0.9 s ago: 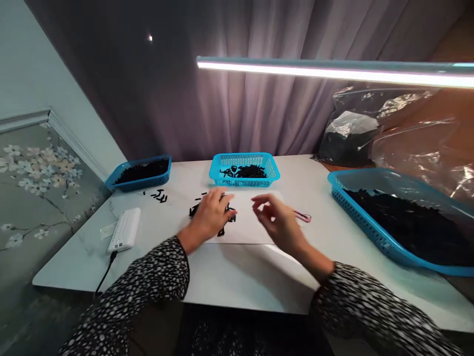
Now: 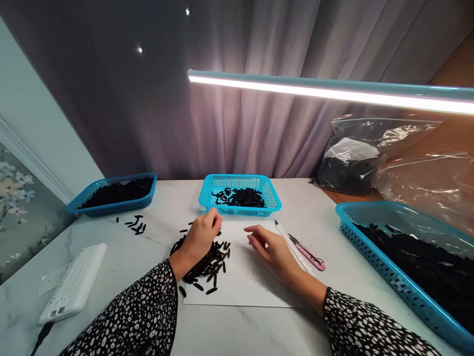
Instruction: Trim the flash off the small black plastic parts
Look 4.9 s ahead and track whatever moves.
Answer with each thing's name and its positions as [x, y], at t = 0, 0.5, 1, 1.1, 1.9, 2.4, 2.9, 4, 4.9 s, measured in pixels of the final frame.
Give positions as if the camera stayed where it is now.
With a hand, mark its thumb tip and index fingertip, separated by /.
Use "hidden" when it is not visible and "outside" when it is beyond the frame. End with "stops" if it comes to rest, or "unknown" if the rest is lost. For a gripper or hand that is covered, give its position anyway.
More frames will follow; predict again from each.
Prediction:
left hand: [223, 220]/[218, 228] [237, 221]/[237, 235] [238, 220]/[239, 231] [241, 224]/[239, 232] [239, 227]/[233, 225] [241, 228]/[237, 227] [240, 231]/[240, 228] [240, 238]/[240, 230] [242, 229]/[246, 226]
right hand: [250, 237]/[243, 234] [236, 239]/[231, 239] [243, 230]/[246, 232] [243, 232]/[246, 235] [247, 231]/[247, 231] [250, 226]/[250, 231] [251, 226]/[251, 229] [247, 227]/[246, 232] [238, 233]/[240, 235]

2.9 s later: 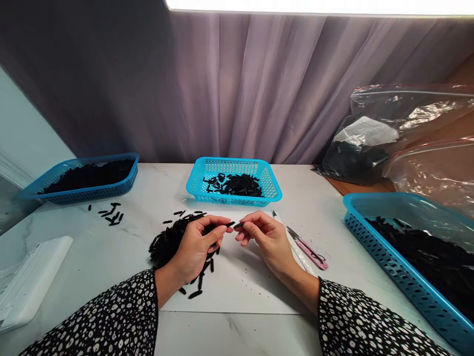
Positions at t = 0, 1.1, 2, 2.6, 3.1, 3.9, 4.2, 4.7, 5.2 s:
handful of black plastic parts: [210, 234] [214, 241] [213, 242] [216, 240] [218, 242] [218, 242] [218, 235] [217, 243] [216, 243]
small black plastic part: hidden hidden hidden [234, 227] [239, 225] [248, 226] hidden hidden hidden
left hand: [230, 227]/[230, 223] [229, 235]/[230, 225] [232, 225]/[237, 220] [225, 212]/[229, 224] [234, 222]/[227, 224] [234, 230]/[228, 226] [238, 232]/[228, 228] [232, 222]/[228, 220] [232, 224]/[234, 220]
right hand: [243, 221]/[243, 224] [238, 221]/[236, 227] [227, 230]/[229, 232] [237, 222]/[238, 231] [242, 219]/[238, 220] [250, 212]/[247, 220] [238, 221]/[239, 229] [242, 221]/[237, 222] [242, 221]/[238, 221]

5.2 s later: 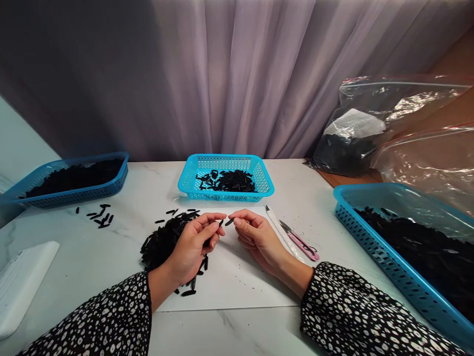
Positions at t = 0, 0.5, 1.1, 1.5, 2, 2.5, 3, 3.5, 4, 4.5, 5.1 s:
small black plastic part: [221, 222] [227, 226] [228, 227] [230, 225] [230, 227] hidden hidden hidden hidden hidden hidden
left hand: [223, 222]/[226, 217] [226, 227]/[222, 221] [226, 226]/[221, 226] [222, 219]/[220, 217] [225, 221]/[218, 226] [223, 220]/[221, 218] [218, 214]/[221, 224] [226, 227]/[224, 225] [223, 224]/[227, 217] [224, 219]/[228, 218] [227, 223]/[221, 239]
right hand: [233, 219]/[230, 219] [230, 219]/[233, 227] [231, 220]/[235, 231] [233, 219]/[229, 220] [233, 221]/[230, 221] [238, 211]/[240, 229] [231, 219]/[231, 225] [233, 219]/[228, 218] [237, 217]/[237, 226] [223, 230]/[220, 234] [230, 219]/[233, 230]

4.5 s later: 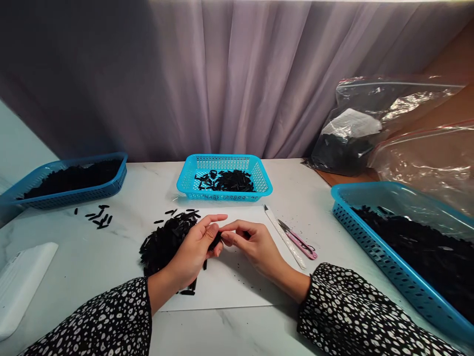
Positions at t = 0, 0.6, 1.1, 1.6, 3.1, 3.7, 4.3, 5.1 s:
small black plastic part: [221, 233] [227, 227] [227, 227] [227, 224] hidden hidden hidden hidden
left hand: [223, 219]/[227, 219] [226, 224]/[220, 239] [226, 221]/[224, 237] [224, 232]/[226, 223] [221, 220]/[220, 227] [221, 221]/[221, 221] [222, 222]/[223, 221] [219, 222]/[219, 223]
right hand: [222, 230]/[219, 234] [229, 220]/[232, 230] [229, 220]/[232, 233] [231, 219]/[227, 225] [230, 221]/[234, 230] [230, 223]/[227, 221] [232, 218]/[236, 231] [229, 224]/[232, 230]

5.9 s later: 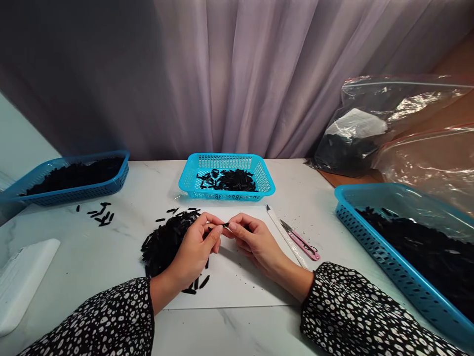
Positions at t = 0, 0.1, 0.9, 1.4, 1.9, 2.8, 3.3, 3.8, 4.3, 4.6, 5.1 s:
small black plastic part: [226, 225] [226, 226] [225, 223] [240, 209] hidden hidden hidden hidden hidden hidden hidden
left hand: [225, 224]/[222, 228] [226, 225]/[223, 229] [224, 224]/[219, 229] [220, 227]/[223, 218] [221, 219]/[220, 227] [216, 214]/[214, 227] [220, 226]/[223, 219] [219, 219]/[220, 214] [218, 218]/[213, 224] stops
right hand: [229, 222]/[232, 230] [229, 223]/[232, 231] [228, 224]/[225, 222] [241, 207]/[240, 213] unknown

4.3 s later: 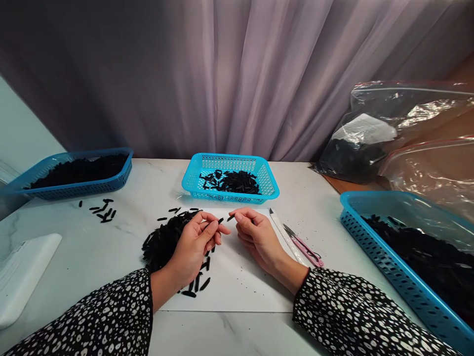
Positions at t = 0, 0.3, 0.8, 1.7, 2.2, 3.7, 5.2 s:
small black plastic part: [220, 221] [222, 223] [226, 223] [229, 216] hidden hidden hidden
small black plastic part: hidden hidden hidden [221, 220] [221, 220] [222, 225] [227, 228]
left hand: [221, 219]/[216, 224] [222, 220]/[216, 226] [220, 218]/[217, 226] [224, 218]/[217, 228] [225, 220]/[216, 230] [224, 226]/[224, 213] [230, 226]/[225, 239]
right hand: [237, 213]/[233, 216] [238, 209]/[237, 224] [231, 217]/[234, 226] [234, 215]/[230, 214] [243, 210]/[243, 222] [238, 213]/[244, 227] [227, 220]/[229, 231]

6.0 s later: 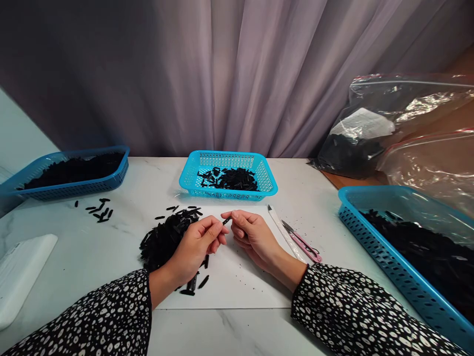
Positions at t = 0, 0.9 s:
left hand: [226, 221]/[228, 235] [220, 221]/[215, 210]

